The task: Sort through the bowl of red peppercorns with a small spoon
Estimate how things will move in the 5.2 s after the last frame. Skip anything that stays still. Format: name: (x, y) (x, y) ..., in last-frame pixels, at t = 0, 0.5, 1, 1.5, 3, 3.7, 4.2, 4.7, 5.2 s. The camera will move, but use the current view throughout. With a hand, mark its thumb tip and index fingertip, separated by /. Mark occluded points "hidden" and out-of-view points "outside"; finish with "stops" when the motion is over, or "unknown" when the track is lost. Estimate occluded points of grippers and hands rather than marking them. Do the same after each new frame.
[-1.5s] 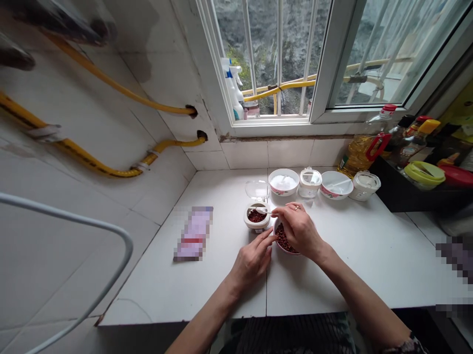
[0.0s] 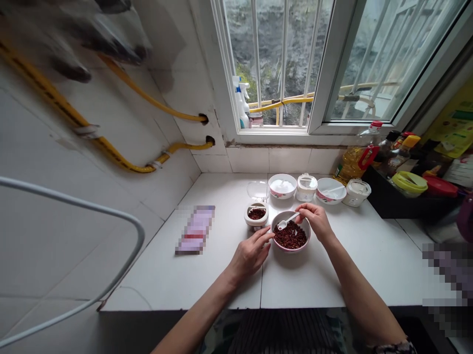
small white plastic spoon: (288, 220) (262, 211) (287, 215) (283, 224) (285, 223) (269, 208) (290, 219) stops
right hand: (298, 210)/(295, 212) (275, 207)/(271, 209) (296, 208)/(290, 210) (291, 212)/(286, 217) (294, 212)/(290, 214) (282, 209)/(275, 207) (298, 209)/(293, 213) (298, 210)/(292, 213) (296, 211)/(290, 216)

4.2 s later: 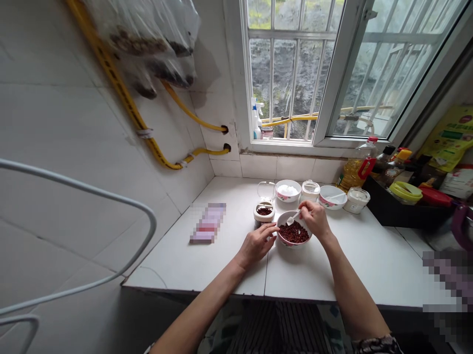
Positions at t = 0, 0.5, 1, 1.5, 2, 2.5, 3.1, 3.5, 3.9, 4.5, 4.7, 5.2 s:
small white plastic spoon: (294, 217) (291, 220) (292, 220) (288, 224) (290, 220) (290, 213) (294, 212) (290, 221) (291, 221) (288, 209) (277, 206) (297, 215)
right hand: (301, 208)/(297, 212) (301, 210)/(296, 211) (299, 211)/(294, 215) (296, 214)/(291, 218) (300, 211)/(295, 212) (300, 205)/(297, 206) (301, 205)/(296, 209) (296, 212)/(291, 216) (300, 211)/(295, 214) (299, 203)/(295, 205) (289, 206)/(284, 205) (302, 208)/(297, 212)

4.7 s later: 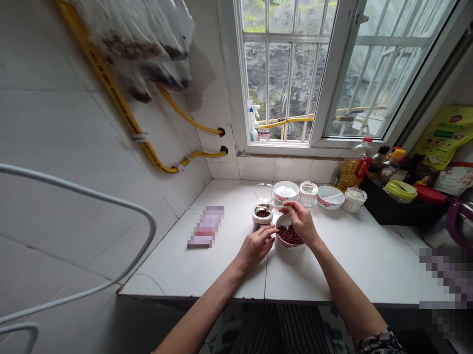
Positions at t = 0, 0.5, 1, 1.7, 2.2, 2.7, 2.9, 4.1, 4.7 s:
small white plastic spoon: (275, 207) (295, 216) (291, 219) (289, 226) (291, 223) stops
right hand: (288, 207)/(282, 207) (301, 209)/(295, 213) (301, 210)/(296, 212) (295, 218)/(291, 220) (299, 214)/(294, 217) (298, 214)/(294, 217) (299, 213)/(295, 215) (294, 214)/(289, 218) (298, 212)/(292, 215)

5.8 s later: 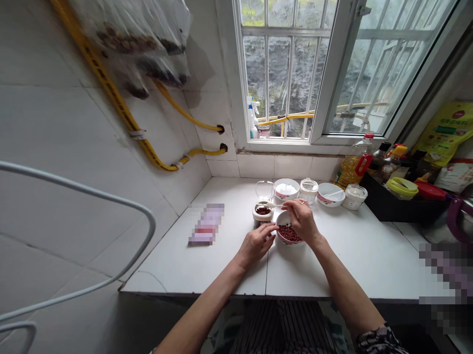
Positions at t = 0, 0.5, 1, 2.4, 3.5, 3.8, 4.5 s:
small white plastic spoon: (273, 206) (289, 222) (290, 219) (299, 223) (292, 220) stops
right hand: (289, 207)/(281, 208) (294, 212)/(290, 217) (299, 209)/(295, 211) (299, 213)/(297, 220) (299, 211)/(293, 214) stops

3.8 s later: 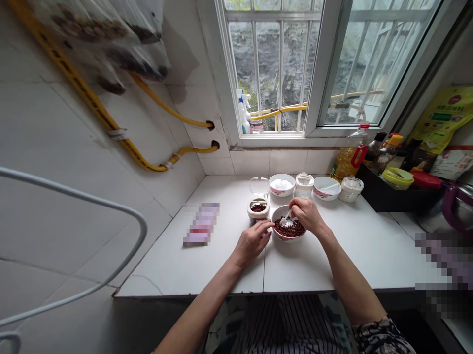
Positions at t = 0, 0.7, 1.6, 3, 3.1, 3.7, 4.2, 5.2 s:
small white plastic spoon: (287, 217) (285, 218) (278, 199) (286, 214) (286, 214) (264, 206) (290, 214) (284, 216)
right hand: (295, 207)/(289, 212) (293, 208)/(288, 210) (288, 199)/(283, 200) (294, 205)/(290, 206) (295, 205)/(291, 205) (276, 204)/(272, 207) (296, 204)/(292, 208) (292, 208)/(287, 210)

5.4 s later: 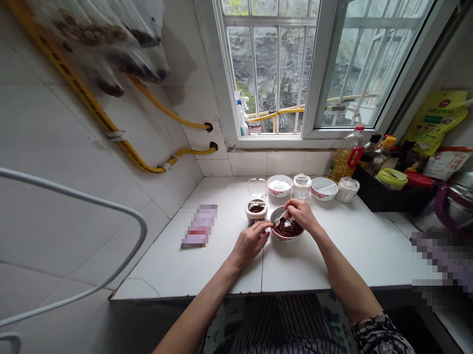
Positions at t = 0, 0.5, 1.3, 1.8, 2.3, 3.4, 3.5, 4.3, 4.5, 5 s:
small white plastic spoon: (282, 216) (285, 214) (285, 215) (281, 208) (276, 200) (284, 214) stops
right hand: (289, 209)/(284, 210) (293, 206)/(288, 208) (293, 206)/(289, 208) (292, 201)/(289, 202) (287, 200)/(280, 201) (293, 204)/(289, 206) (294, 204)/(289, 206) (289, 209)/(285, 212) stops

